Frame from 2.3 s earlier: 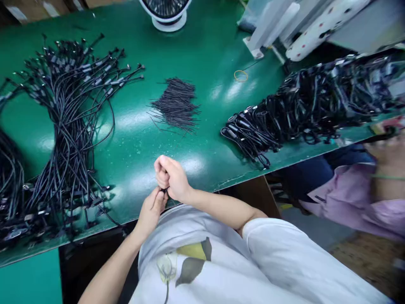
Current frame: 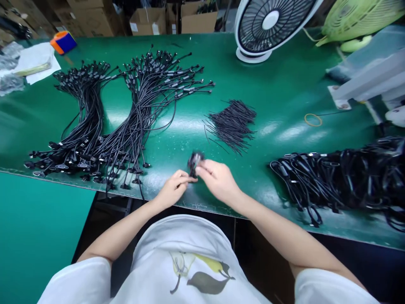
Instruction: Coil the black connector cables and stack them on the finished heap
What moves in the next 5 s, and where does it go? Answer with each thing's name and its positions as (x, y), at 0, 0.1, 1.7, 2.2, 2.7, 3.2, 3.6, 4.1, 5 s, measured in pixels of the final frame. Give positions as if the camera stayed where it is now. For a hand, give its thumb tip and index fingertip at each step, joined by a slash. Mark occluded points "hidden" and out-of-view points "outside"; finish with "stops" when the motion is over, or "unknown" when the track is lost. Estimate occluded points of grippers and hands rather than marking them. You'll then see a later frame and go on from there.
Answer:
black connector cable: (195, 166) (185, 177) hidden hidden hidden hidden hidden hidden hidden
black connector cable: hidden hidden hidden (117, 122) (61, 73) (169, 176) (171, 155) (178, 172) (178, 169)
black twist tie: (194, 177) (185, 176) hidden hidden hidden hidden hidden hidden hidden
left hand: (188, 180)/(195, 184) (182, 171)/(194, 175) (130, 151)/(126, 144) (105, 136)/(108, 137) outside/(12, 188) (161, 181)/(167, 180) (135, 160)/(143, 161) (169, 168)/(173, 173) (171, 167)/(174, 185)

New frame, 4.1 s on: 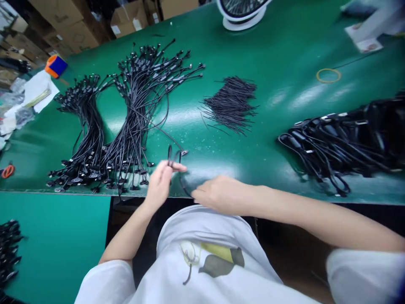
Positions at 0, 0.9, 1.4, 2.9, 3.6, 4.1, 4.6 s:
black connector cable: (177, 166) (177, 163) (189, 182) (196, 181) (200, 181) (205, 175) (191, 155)
left hand: (165, 165)/(172, 168) (169, 163)/(176, 180) (190, 178)/(192, 196) (195, 187)/(199, 195) (202, 189)/(202, 198) (205, 176)/(206, 186) (198, 156)/(195, 166)
right hand: (201, 190)/(206, 195) (195, 151)/(189, 161) (184, 152)/(184, 157) (191, 147)/(190, 162) (204, 151)/(195, 169) (210, 135)/(196, 152) (246, 108)/(243, 109)

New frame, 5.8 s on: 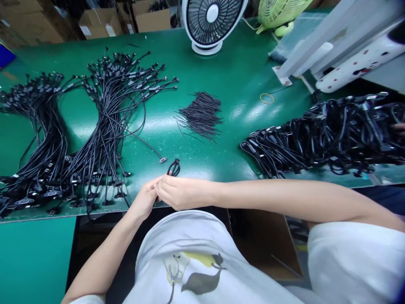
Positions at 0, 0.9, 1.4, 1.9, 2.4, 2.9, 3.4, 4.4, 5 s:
black connector cable: (169, 176) (172, 178) (159, 178) (162, 177) (160, 188) (165, 187) (170, 194) (174, 194) (174, 204)
black twist tie: hidden hidden (165, 177) (163, 177) (161, 188) (165, 192) (170, 197) (174, 198) hidden
left hand: (168, 185)/(172, 180) (171, 189)/(174, 183) (163, 175)/(165, 174) (156, 175)/(168, 175) (160, 179)/(169, 178) (172, 191)/(159, 168) (173, 196)/(180, 180) (173, 196)/(182, 186) (181, 190)/(186, 195)
right hand: (164, 195)/(164, 189) (168, 193)/(173, 190) (168, 176)/(171, 184) (169, 179)/(170, 185) (166, 186)/(167, 193) (168, 187)/(174, 189) (168, 192)/(169, 180) (171, 194)/(176, 182) (188, 192)/(183, 184)

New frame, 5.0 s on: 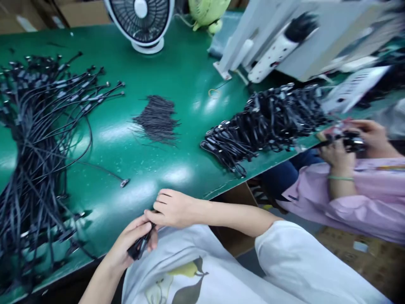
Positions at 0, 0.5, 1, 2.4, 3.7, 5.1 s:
black connector cable: (81, 161) (81, 161) (81, 161) outside (113, 220) (140, 215)
left hand: (150, 217)/(157, 218) (79, 216)/(63, 203) (72, 206)/(70, 197) outside (83, 254)/(104, 248) (129, 223)/(148, 234)
right hand: (158, 216)/(152, 207) (264, 120)/(260, 120) (127, 169)/(130, 163) (88, 268)/(100, 269) (102, 239)/(109, 227) (117, 182)/(118, 203)

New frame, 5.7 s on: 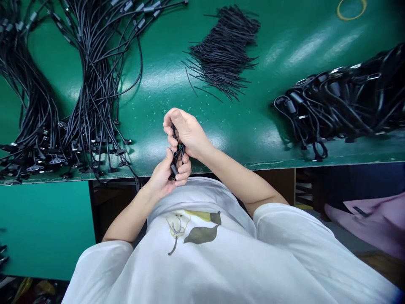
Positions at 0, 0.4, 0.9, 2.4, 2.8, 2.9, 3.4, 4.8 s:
black connector cable: (178, 153) (181, 151) (186, 142) (169, 124) (165, 126) (165, 128) (166, 137) (180, 156)
black twist tie: hidden hidden hidden hidden hidden (253, 26) (251, 40) hidden
left hand: (170, 142)/(184, 161) (179, 147)/(189, 152) (186, 143)/(188, 157) (174, 124)/(175, 137) (168, 126)/(173, 137) (168, 128)/(172, 139) (168, 137)/(172, 149) (185, 152)/(186, 155)
right hand: (171, 101)/(168, 122) (177, 94)/(173, 119) (191, 77)/(180, 110) (243, 31)/(235, 35) (254, 11)/(248, 31) (257, 11)/(253, 29) (258, 36)/(253, 43) (184, 159)/(184, 157)

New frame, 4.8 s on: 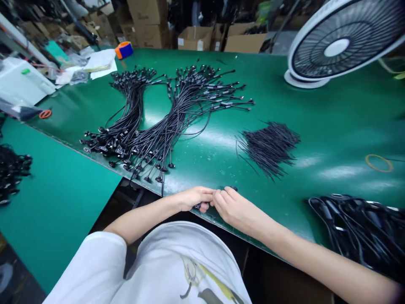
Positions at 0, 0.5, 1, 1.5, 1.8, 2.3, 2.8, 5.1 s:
black connector cable: (214, 198) (219, 169) (211, 189) (217, 188) (213, 185) (208, 183) (228, 194) hidden
black twist tie: hidden (215, 173) (211, 189) (217, 188) (213, 185) (208, 185) (228, 194) hidden
left hand: (223, 198)/(218, 201) (211, 174)/(220, 171) (209, 181)/(222, 188) (214, 190)/(220, 191) (216, 189)/(214, 192) (214, 188)/(210, 189) (231, 191)/(232, 202) (162, 143)/(161, 136)
right hand: (218, 204)/(215, 202) (219, 174)/(217, 181) (216, 191)/(216, 200) (220, 184)/(221, 188) (216, 184)/(217, 184) (213, 185)/(212, 192) (250, 177)/(228, 175) (297, 208)/(285, 193)

